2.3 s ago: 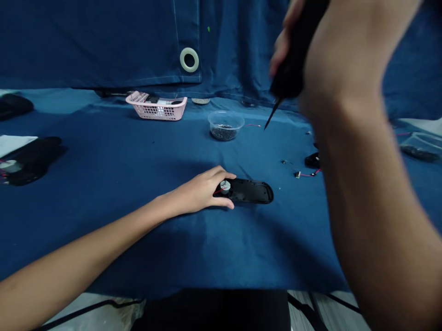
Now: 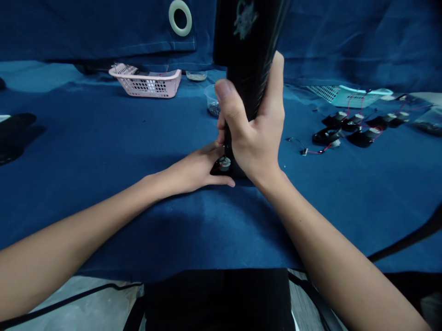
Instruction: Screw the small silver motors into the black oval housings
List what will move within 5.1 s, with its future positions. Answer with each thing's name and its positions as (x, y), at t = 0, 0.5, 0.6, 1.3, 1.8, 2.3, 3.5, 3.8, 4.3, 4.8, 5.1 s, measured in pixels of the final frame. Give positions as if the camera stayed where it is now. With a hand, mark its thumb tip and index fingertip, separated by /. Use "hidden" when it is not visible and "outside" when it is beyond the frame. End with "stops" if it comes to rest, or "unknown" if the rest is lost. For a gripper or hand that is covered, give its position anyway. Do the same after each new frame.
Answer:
black electric screwdriver: hidden hidden (259, 57) (270, 56) (263, 55) (261, 63) stops
left hand: (235, 183)/(234, 151) (235, 185)/(232, 157) (235, 185)/(232, 158) (235, 185)/(230, 162) (236, 184)/(232, 160) (235, 184)/(231, 159) (236, 183)/(232, 158) stops

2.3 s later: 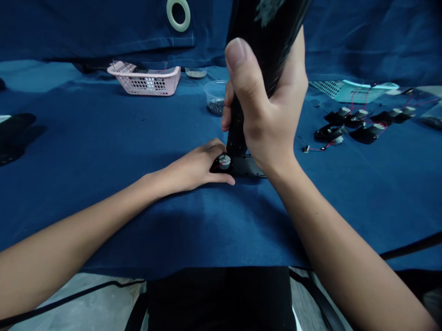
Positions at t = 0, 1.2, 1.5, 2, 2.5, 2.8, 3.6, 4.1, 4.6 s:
right hand: (225, 41)/(252, 59) (213, 46)/(247, 57) (214, 50)/(251, 59) (214, 43)/(253, 60) (214, 44)/(251, 59) (216, 42)/(252, 57) (217, 35)/(250, 57) (218, 38)/(251, 58) (219, 46)/(254, 54)

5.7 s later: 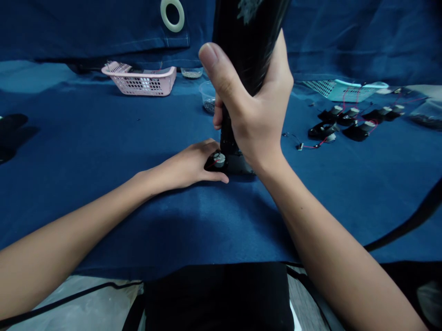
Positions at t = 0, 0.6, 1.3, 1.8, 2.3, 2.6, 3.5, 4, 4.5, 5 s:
right hand: (197, 50)/(235, 62) (203, 46)/(237, 74) (209, 35)/(236, 76) (194, 49)/(238, 76) (207, 17)/(238, 76) (210, 10)/(241, 77) (212, 16)/(240, 73) (201, 39)/(236, 70) (205, 40)/(236, 69) (205, 40)/(238, 70)

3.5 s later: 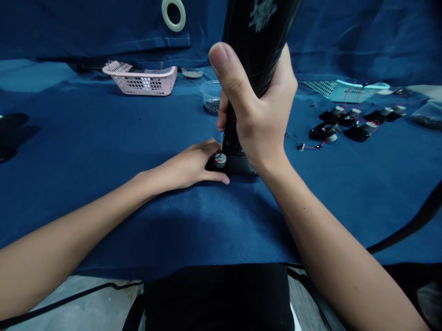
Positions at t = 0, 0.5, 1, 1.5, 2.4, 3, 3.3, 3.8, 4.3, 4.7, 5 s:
left hand: (232, 180)/(230, 151) (230, 181)/(229, 153) (230, 181)/(230, 152) (226, 181)/(230, 153) (227, 179)/(227, 157) (227, 180)/(227, 156) (227, 179)/(226, 157) (227, 180)/(223, 160) (227, 179)/(225, 160) stops
right hand: (218, 16)/(243, 74) (206, 38)/(240, 70) (209, 40)/(239, 69) (209, 40)/(241, 70) (209, 29)/(246, 75) (209, 30)/(243, 76) (206, 29)/(241, 77) (205, 46)/(240, 76) (204, 38)/(240, 74) (198, 49)/(240, 77) (202, 50)/(242, 75)

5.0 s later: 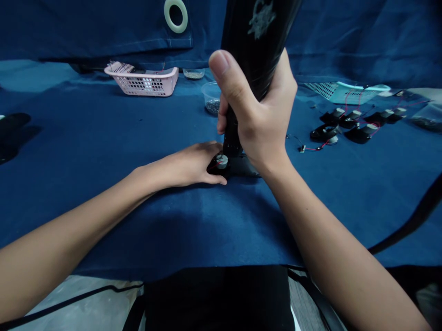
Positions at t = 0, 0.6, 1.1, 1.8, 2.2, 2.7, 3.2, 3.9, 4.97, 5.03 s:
black electric screwdriver: (256, 57) (263, 54) (301, 37) (251, 126) (254, 122) (254, 122) (254, 122) (254, 122) (246, 126) (251, 120)
black oval housing with silver motor: (235, 166) (237, 167) (244, 171) (234, 167) (228, 151) (232, 153) (233, 154) (233, 153) (241, 167) (243, 169)
left hand: (227, 181)/(228, 158) (225, 181)/(229, 156) (222, 184)/(237, 154) (214, 171)/(230, 143) (215, 156)/(220, 127) (223, 159)/(224, 131) (225, 159)/(225, 130) (224, 156)/(225, 127) (231, 188)/(229, 157) (233, 192)/(230, 160)
right hand: (206, 53)/(245, 77) (204, 55)/(240, 76) (301, 25)/(295, 37) (250, 118)/(255, 128) (237, 142)/(234, 133) (234, 153)/(227, 150) (234, 154)/(229, 149) (235, 152)/(232, 147) (240, 101)/(240, 106) (242, 97)/(241, 106)

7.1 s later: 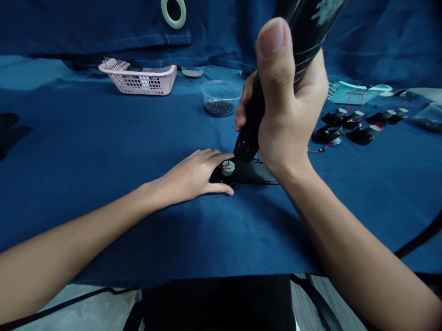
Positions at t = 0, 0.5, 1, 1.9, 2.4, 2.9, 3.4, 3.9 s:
black electric screwdriver: (287, 60) (286, 49) (287, 50) hidden hidden (269, 108) (265, 120) (255, 126)
left hand: (234, 193)/(234, 158) (236, 193)/(231, 157) (235, 193)/(231, 157) (243, 186)/(235, 173) (243, 187)/(235, 173) (242, 188)/(243, 158) (223, 181)/(245, 152) (220, 175)/(249, 147)
right hand: (258, 27)/(265, 59) (242, 39)/(266, 47) (239, 36)/(257, 55) unknown

